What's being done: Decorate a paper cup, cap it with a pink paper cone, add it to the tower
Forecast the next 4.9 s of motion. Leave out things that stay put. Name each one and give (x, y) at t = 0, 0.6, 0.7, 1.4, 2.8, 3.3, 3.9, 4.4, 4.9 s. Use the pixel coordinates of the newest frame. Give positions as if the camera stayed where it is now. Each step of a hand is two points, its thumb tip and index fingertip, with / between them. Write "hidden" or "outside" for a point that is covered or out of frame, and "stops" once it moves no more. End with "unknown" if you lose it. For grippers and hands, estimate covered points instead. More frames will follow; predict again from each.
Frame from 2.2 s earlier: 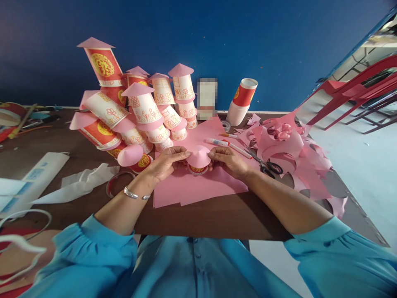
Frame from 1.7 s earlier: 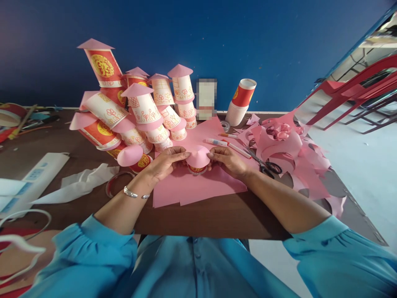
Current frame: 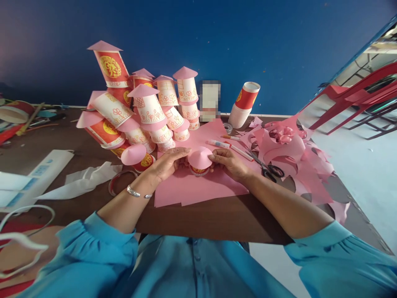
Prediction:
left hand: (193, 150)/(189, 157) (193, 151)/(189, 157) (194, 152)/(189, 158) (189, 144)/(185, 156) (210, 162)/(210, 139) (201, 160)/(201, 142) (200, 160)/(201, 144) (198, 160)/(200, 144) (199, 163)/(200, 149)
right hand: (207, 157)/(213, 164) (210, 151)/(213, 163) (210, 151)/(212, 163) (217, 142)/(213, 151) (215, 158)/(207, 144) (218, 157)/(208, 139) (219, 158)/(212, 140) (221, 159)/(214, 140) (218, 163)/(205, 150)

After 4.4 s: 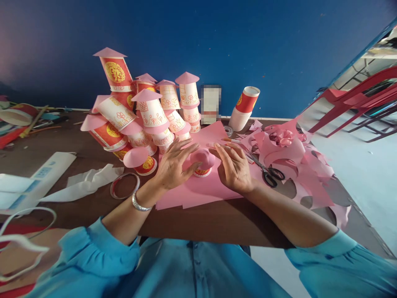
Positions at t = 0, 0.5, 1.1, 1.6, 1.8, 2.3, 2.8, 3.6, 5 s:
right hand: (222, 162)/(215, 143) (220, 166)/(207, 153) (216, 163)/(214, 143) (205, 165)/(211, 141) (204, 166)/(210, 141) (209, 161)/(214, 141) (201, 165)/(209, 142) (217, 162)/(207, 149) (214, 159)/(202, 149)

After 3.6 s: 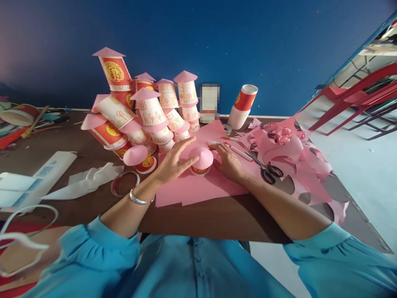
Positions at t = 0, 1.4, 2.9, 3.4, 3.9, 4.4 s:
left hand: (198, 158)/(197, 139) (198, 165)/(205, 143) (202, 177)/(198, 140) (196, 164)/(200, 141) (197, 166)/(202, 142) unknown
right hand: (216, 160)/(206, 147) (213, 157)/(200, 146) (212, 158)/(200, 146) (212, 160)/(199, 147) (216, 154)/(210, 137) (203, 161)/(204, 140)

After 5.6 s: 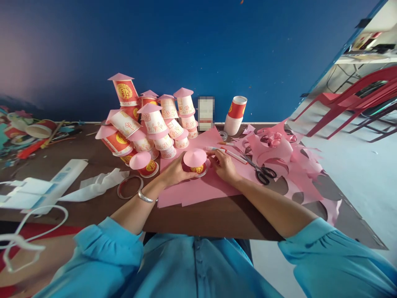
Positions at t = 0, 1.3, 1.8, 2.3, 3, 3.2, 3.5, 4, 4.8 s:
red paper cup with pink cone roof: (195, 162) hidden hidden hidden (143, 85) (143, 85) (144, 82) (143, 83) (153, 83)
right hand: (210, 158)/(205, 155) (210, 165)/(202, 163) (209, 166)/(201, 165) stops

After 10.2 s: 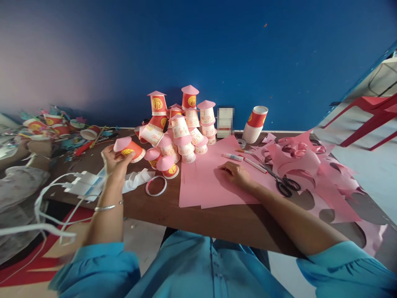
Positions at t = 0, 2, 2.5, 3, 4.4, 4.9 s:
red paper cup with pink cone roof: (128, 150) (142, 130) stops
white patterned paper cup with pink cone roof: (151, 135) (132, 156) (140, 151) (132, 155) (159, 129) (158, 129)
left hand: (136, 153)/(118, 146) (118, 142)/(133, 148) (133, 154)/(128, 153) (137, 158)/(125, 150) (165, 139)/(156, 131) (160, 138)/(155, 130)

